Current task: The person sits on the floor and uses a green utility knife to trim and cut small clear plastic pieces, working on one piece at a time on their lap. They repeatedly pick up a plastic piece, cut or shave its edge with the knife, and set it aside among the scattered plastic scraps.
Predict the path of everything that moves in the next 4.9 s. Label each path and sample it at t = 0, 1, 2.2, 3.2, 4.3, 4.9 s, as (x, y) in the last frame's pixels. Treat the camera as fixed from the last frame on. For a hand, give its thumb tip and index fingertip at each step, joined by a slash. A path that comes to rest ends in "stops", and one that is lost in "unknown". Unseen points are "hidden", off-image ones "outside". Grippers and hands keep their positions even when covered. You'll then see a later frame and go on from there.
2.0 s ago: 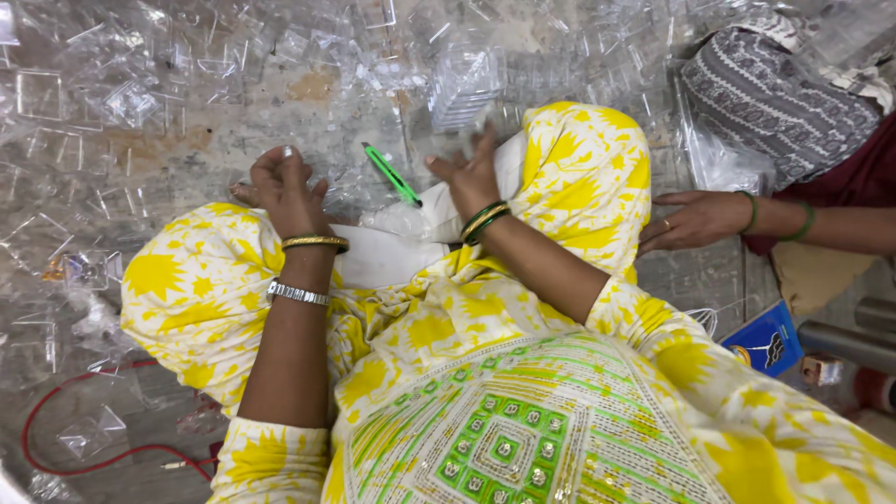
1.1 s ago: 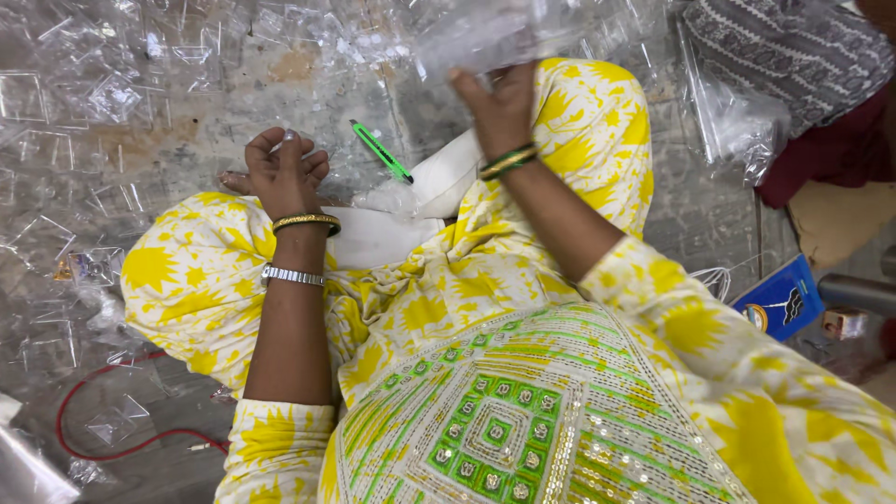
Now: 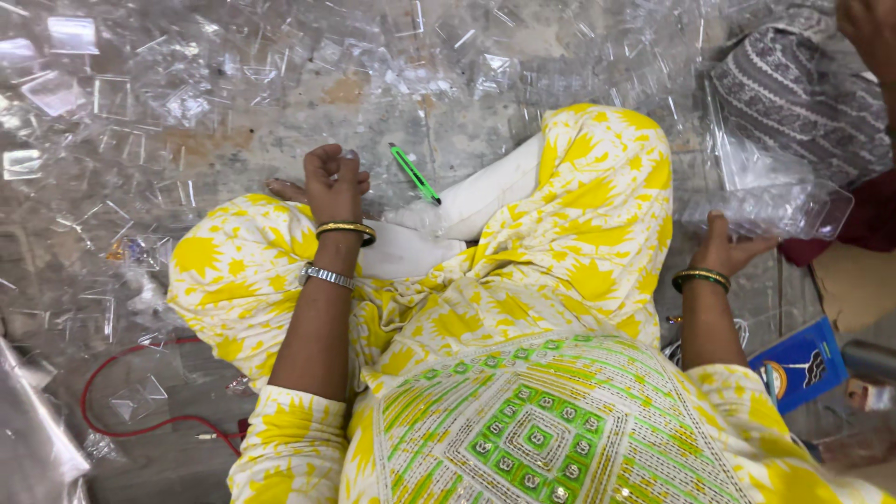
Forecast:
stack of clear plastic boxes: (763, 213) (768, 185) stops
left hand: (351, 154)/(338, 150) (34, 43)/(26, 49) (72, 42)/(52, 60) (48, 213)/outside unknown
right hand: (717, 208)/(805, 213) (631, 207)/(683, 164) (621, 210)/(673, 165) (638, 174)/(684, 139) (633, 183)/(678, 143) (625, 187)/(672, 148)

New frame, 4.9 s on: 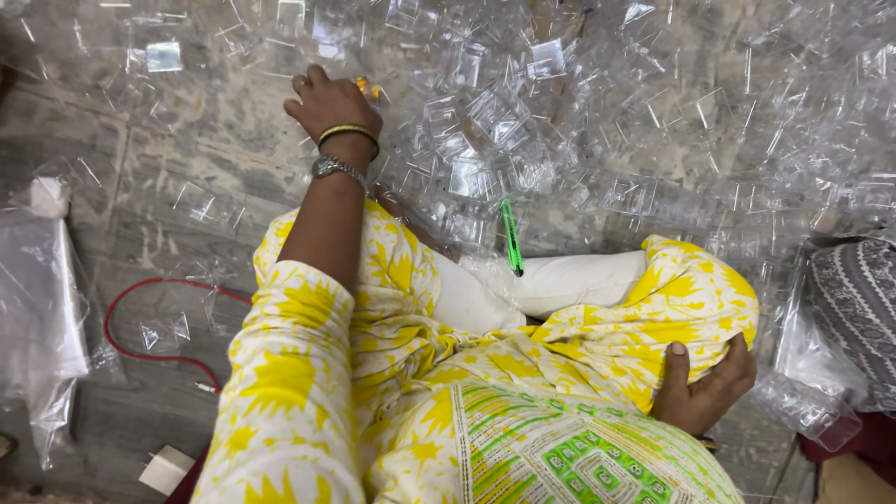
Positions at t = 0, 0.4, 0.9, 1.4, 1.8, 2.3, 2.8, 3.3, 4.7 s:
crumpled clear plastic film: hidden hidden (302, 178) (339, 157) (356, 151) (487, 155) (550, 224) (555, 256) (556, 305)
left hand: (359, 108)/(341, 91) (354, 85)/(356, 73) (358, 107)/(357, 104) (300, 148)/(275, 146) (350, 155)/(314, 142) (459, 174)/(451, 175) (529, 241)/(525, 250) (526, 266)/(524, 263) (507, 286)/(542, 282)
right hand: (677, 347)/(736, 335) (677, 346)/(735, 336) (677, 347)/(734, 336) (680, 348)/(736, 338) (674, 351)/(732, 341) (641, 326)/(675, 304) (567, 288)/(571, 276) (578, 291)/(584, 289) (559, 338)/(569, 290)

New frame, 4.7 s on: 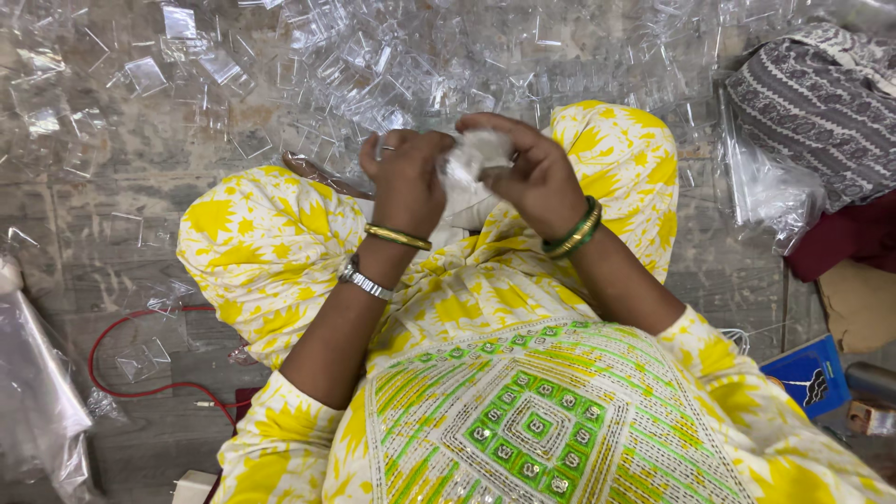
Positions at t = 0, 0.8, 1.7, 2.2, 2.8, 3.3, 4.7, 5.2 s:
crumpled clear plastic film: (473, 161) (523, 150) (475, 161) (462, 181) (482, 159) (482, 167) (488, 172) (498, 188)
left hand: (431, 170)/(458, 150) (466, 191)/(397, 118) (458, 169)/(458, 135) (425, 128)/(440, 130) (477, 167)/(462, 117) (467, 166)/(473, 148) (469, 183)/(478, 159) (478, 207)/(493, 180)
right hand: (481, 184)/(469, 130) (493, 150)/(507, 130) (470, 179)/(506, 186) (461, 189)/(463, 155) (475, 152)/(477, 140) (490, 151)/(480, 137) (510, 161)/(505, 138) (517, 162)/(527, 161)

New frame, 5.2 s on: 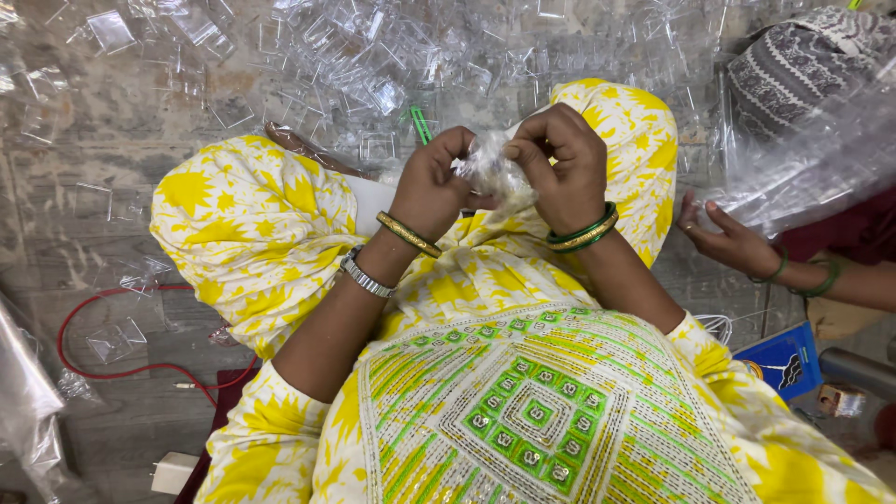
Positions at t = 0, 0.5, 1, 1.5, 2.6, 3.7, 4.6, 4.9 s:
green utility knife: (420, 126) (420, 126) (420, 126) (420, 126) (487, 35) (420, 92) outside outside
crumpled clear plastic film: (493, 168) (532, 198) (556, 207) hidden hidden hidden hidden hidden
small clear plastic box piece: hidden hidden hidden (377, 145) hidden (419, 170) (467, 130) (467, 130)
left hand: (471, 187)/(488, 160) (490, 208)/(518, 181) (501, 201)/(502, 190) (309, 139)/(308, 128) (393, 116)/(376, 66) (375, 144)/(392, 159) unknown
right hand: (514, 142)/(524, 141) (556, 129)/(574, 138) (576, 230)/(573, 202) (678, 260)/(683, 249) (528, 107)/(517, 88) (437, 129)/(430, 133) (515, 70)/(506, 73) (525, 64)/(507, 67)

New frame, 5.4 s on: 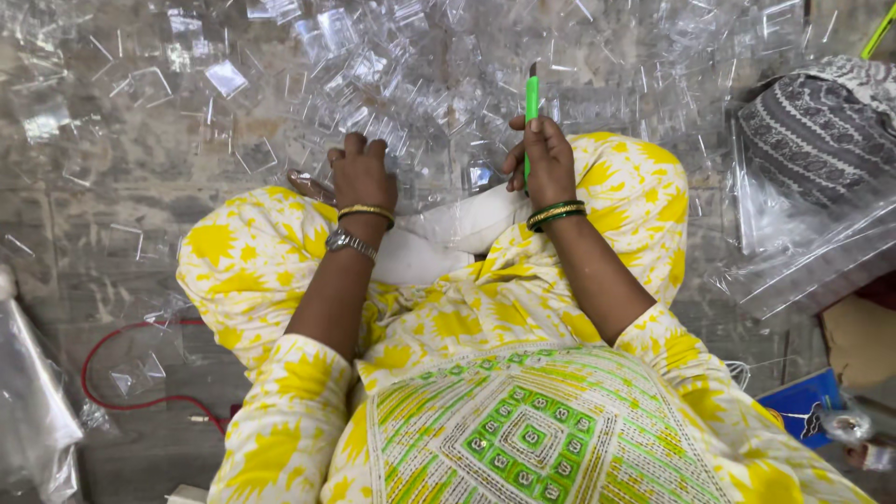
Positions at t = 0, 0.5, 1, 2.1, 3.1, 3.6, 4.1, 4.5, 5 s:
green utility knife: (531, 112) (512, 145) (504, 169) (472, 207) (450, 228) (511, 196) (491, 213) (453, 218) (499, 230)
small clear plastic box piece: (402, 182) (419, 175) (427, 185) (411, 215) (362, 197) (437, 210) (404, 215) (392, 210) (411, 198)
left hand: (385, 172)/(383, 150) (399, 151)/(393, 164) (399, 163)/(403, 165) (381, 175)/(397, 184) (323, 172)/(355, 180) (414, 179)/(416, 189) (359, 187)/(366, 199) (364, 182)/(373, 190) (357, 167)/(389, 189)
right hand: (534, 122)/(515, 127) (492, 154)/(492, 158) (478, 184)/(474, 182) (478, 199)/(485, 199) (465, 220)/(461, 230) (468, 187)/(474, 182) (467, 219)/(468, 238) (471, 212)/(465, 229) (462, 223)/(464, 192)

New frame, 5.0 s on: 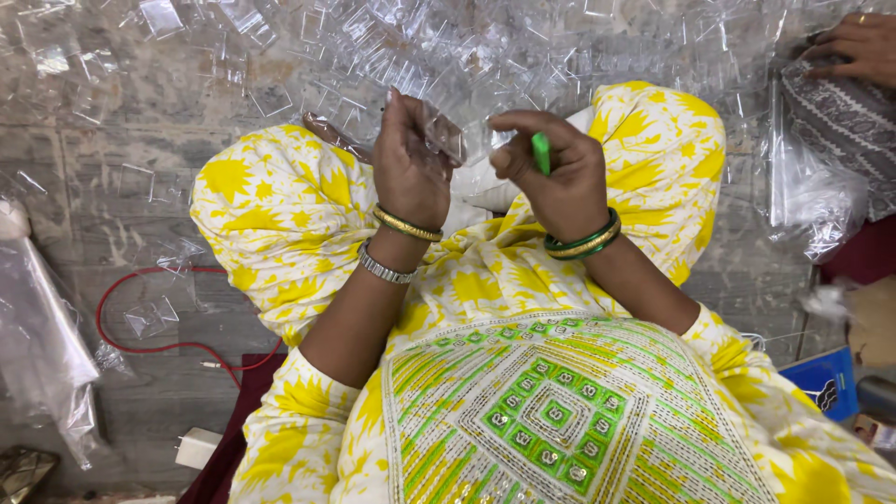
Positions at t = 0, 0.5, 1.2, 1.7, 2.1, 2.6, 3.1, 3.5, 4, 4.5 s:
green utility knife: (540, 153) (571, 124) (517, 145) (517, 161) (517, 141) (554, 171) (737, 179) (751, 247) (718, 224) (701, 158)
wad of white plastic shavings: hidden hidden hidden hidden hidden (515, 150) (695, 137) (837, 144) hidden hidden
small clear plastic box piece: (440, 133) (473, 108) (464, 111) (455, 115) (461, 126) (465, 144) (440, 169) hidden hidden hidden
left hand: (384, 98)/(417, 124) (452, 118)/(462, 91) (474, 136)/(447, 78) (468, 139)/(437, 87) (463, 139)/(439, 92) (489, 155)/(466, 104) (441, 183)/(423, 149) (413, 147)/(407, 126) (410, 143)/(377, 113) (441, 105)/(439, 109)
right hand: (493, 158)/(497, 126) (536, 130)/(544, 94) (475, 178)/(531, 159) (477, 167)/(534, 177) (486, 156)/(525, 165) (507, 166)/(550, 106) (703, 159)/(709, 156) (731, 232)/(727, 237) (702, 220)/(724, 206) (661, 138)/(668, 129)

